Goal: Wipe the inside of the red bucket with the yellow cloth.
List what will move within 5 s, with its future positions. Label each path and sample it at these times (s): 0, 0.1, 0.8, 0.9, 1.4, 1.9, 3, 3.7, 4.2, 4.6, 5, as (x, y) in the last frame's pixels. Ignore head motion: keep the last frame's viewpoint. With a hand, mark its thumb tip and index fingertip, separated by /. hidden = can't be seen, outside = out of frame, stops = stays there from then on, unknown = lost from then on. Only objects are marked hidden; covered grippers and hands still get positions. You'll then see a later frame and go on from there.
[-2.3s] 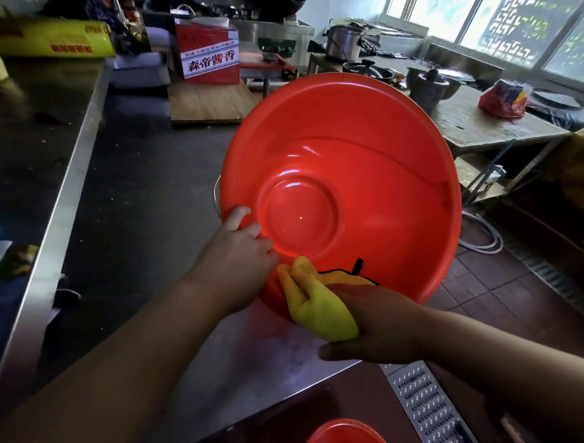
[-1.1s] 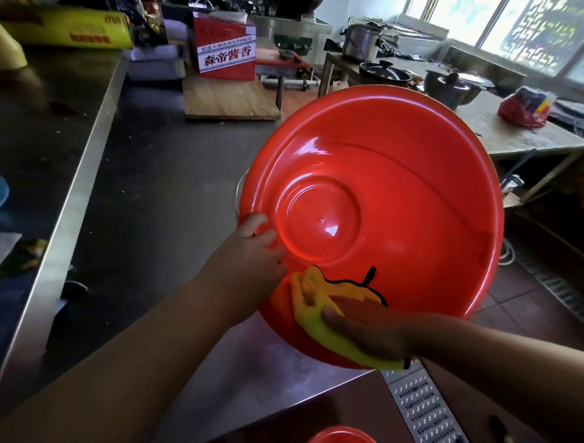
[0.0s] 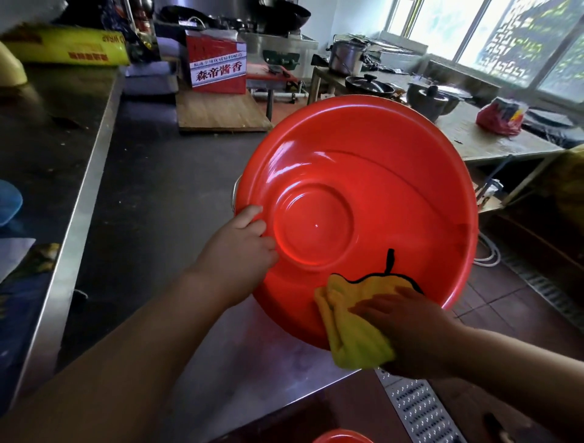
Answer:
large red plastic bucket: (356, 217) (352, 216) (345, 205) (341, 201) (351, 215) (347, 213) (350, 217) (335, 206) (346, 219) (334, 209) (341, 211)
yellow cloth with black trim: (358, 315) (353, 315) (316, 305) (317, 300) (313, 272) (337, 305) (348, 316) (312, 305) (311, 289) (300, 273) (331, 313)
left hand: (262, 262)/(253, 275) (255, 260)/(248, 272) (267, 275)/(261, 279) (266, 270)/(259, 278) (268, 275)/(268, 278) (266, 264)/(258, 276) (249, 256)/(237, 274) (242, 297)/(243, 291) (245, 297)/(250, 291) (237, 288)/(241, 288) (258, 263)/(248, 282)
right hand: (391, 386)/(353, 319) (384, 381)/(351, 322) (322, 352)/(307, 305) (321, 342)/(309, 299) (288, 272)/(300, 262) (320, 314)/(312, 300) (373, 378)/(346, 321) (316, 342)/(299, 296) (290, 295)/(293, 281) (277, 277)/(285, 273) (323, 331)/(317, 307)

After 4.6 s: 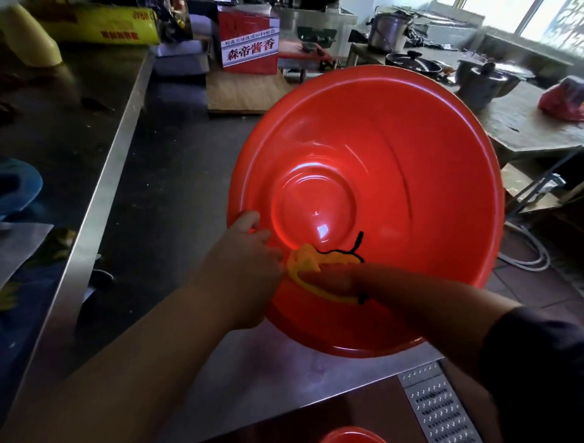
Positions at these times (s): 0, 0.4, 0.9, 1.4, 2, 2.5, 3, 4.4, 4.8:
yellow cloth with black trim: (322, 270) (354, 322) (335, 268) (375, 312) (328, 304) (351, 306) (330, 263) (356, 298) (349, 308)
left hand: (250, 290)/(256, 290) (275, 267)/(263, 284) (268, 267)/(259, 290) (255, 269)/(261, 263) (270, 264)/(259, 259) (246, 273)/(263, 270) (273, 250)/(271, 263) (251, 253)/(255, 264) (253, 219)/(263, 221)
right hand: (297, 274)/(306, 269) (343, 344)/(338, 312) (317, 275)/(324, 264) (407, 380)/(375, 314) (333, 350)/(322, 303) (344, 344)/(347, 308) (298, 262)/(309, 266) (332, 307)/(337, 299) (351, 348)/(345, 302)

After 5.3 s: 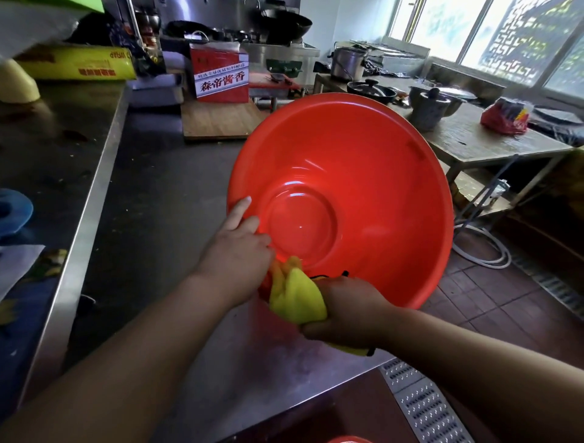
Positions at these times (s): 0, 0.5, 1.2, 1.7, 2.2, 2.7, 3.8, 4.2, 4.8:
large red plastic bucket: (340, 206) (343, 216) (333, 208) (332, 208) (328, 210) (319, 205) (343, 213) (347, 217) (341, 212)
yellow cloth with black trim: (301, 296) (313, 291) (324, 302) (305, 270) (333, 295) (303, 295) (314, 276) (325, 297) (318, 284)
left hand: (255, 261)/(241, 274) (258, 260)/(250, 271) (255, 253)/(251, 265) (253, 249)/(251, 266) (234, 259)/(233, 271) (228, 276)/(247, 237) (248, 248)/(250, 258) (253, 248)/(251, 257) (244, 252)/(245, 261)
right hand: (297, 324)/(297, 292) (291, 287)/(295, 286) (316, 302)/(309, 306) (279, 261)/(295, 277) (330, 338)/(332, 309) (303, 330)/(295, 284) (294, 279)/(297, 292) (314, 309)/(307, 296) (309, 308)/(304, 289)

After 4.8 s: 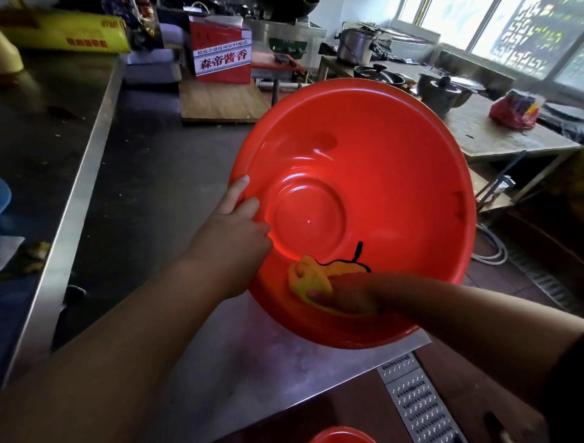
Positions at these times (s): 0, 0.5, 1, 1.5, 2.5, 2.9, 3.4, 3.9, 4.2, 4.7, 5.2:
large red plastic bucket: (351, 210) (344, 209) (341, 204) (342, 209) (361, 222) (351, 218) (339, 207) (359, 196) (367, 210) (395, 246) (387, 240)
yellow cloth with black trim: (321, 282) (340, 306) (309, 294) (313, 288) (321, 283) (337, 311) (333, 312) (327, 292) (345, 310) (337, 293) (344, 313)
left hand: (245, 250)/(246, 259) (247, 224)/(255, 223) (263, 263)/(251, 273) (249, 264)/(243, 273) (270, 251)/(263, 266) (255, 261)/(246, 270) (228, 245)/(234, 255) (280, 284)/(278, 269) (272, 271)/(275, 274) (293, 270)/(283, 283) (289, 268)/(281, 281)
right hand: (311, 307)/(306, 286) (372, 357)/(359, 324) (308, 332)/(299, 294) (297, 287)/(304, 281) (294, 287)/(304, 274) (322, 329)/(322, 307) (337, 355)/(348, 322) (343, 330)/(342, 302) (349, 345)/(340, 303) (304, 296)/(319, 281) (321, 323)/(329, 295)

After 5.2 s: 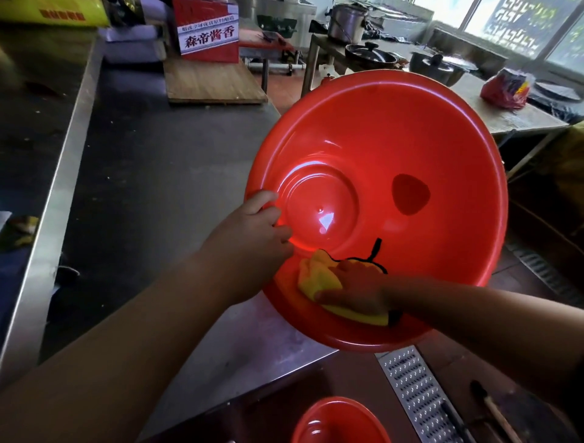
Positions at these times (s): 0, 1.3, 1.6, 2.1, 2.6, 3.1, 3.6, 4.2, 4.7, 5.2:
large red plastic bucket: (376, 208) (346, 183) (343, 188) (328, 208) (327, 210) (323, 203) (320, 186) (313, 180) stops
yellow cloth with black trim: (336, 286) (361, 269) (345, 282) (350, 291) (320, 274) (292, 179) (285, 197) (258, 220) (286, 193) (284, 227)
left hand: (280, 237)/(273, 253) (257, 250)/(259, 255) (256, 283)/(264, 257) (257, 158)/(292, 99) (253, 121)/(274, 80) (240, 109)/(264, 71) (225, 110)/(246, 67) (220, 109)/(241, 41) (232, 103)/(255, 44) (224, 101)/(252, 41)
right hand: (314, 296)/(322, 270) (340, 298)/(369, 283) (348, 326)/(342, 293) (377, 355)/(364, 322) (330, 276)/(316, 267) (278, 201)/(272, 177) (264, 204)/(284, 170) (251, 238)/(236, 231) (272, 210)/(274, 164) (264, 241)/(294, 210)

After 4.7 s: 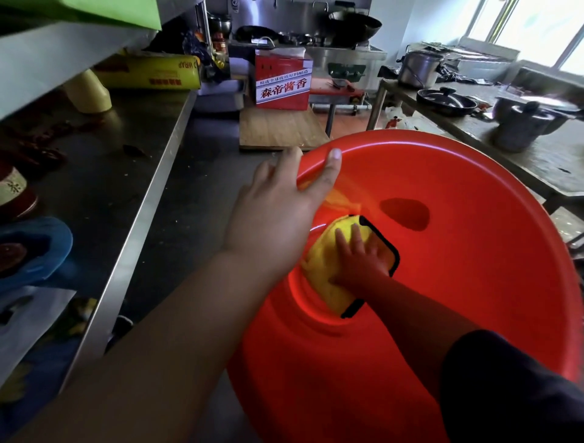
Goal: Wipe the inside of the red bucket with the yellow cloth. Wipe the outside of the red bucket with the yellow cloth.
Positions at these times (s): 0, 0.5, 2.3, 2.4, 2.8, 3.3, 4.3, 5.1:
large red plastic bucket: (397, 294) (400, 297) hidden (391, 299) (396, 300) (392, 288) (307, 290) (279, 303)
yellow cloth with black trim: (347, 263) (340, 300) hidden (323, 298) (321, 324) (360, 376) (381, 308) (423, 280)
right hand: (329, 280)/(337, 228) (316, 314)/(354, 282) unknown

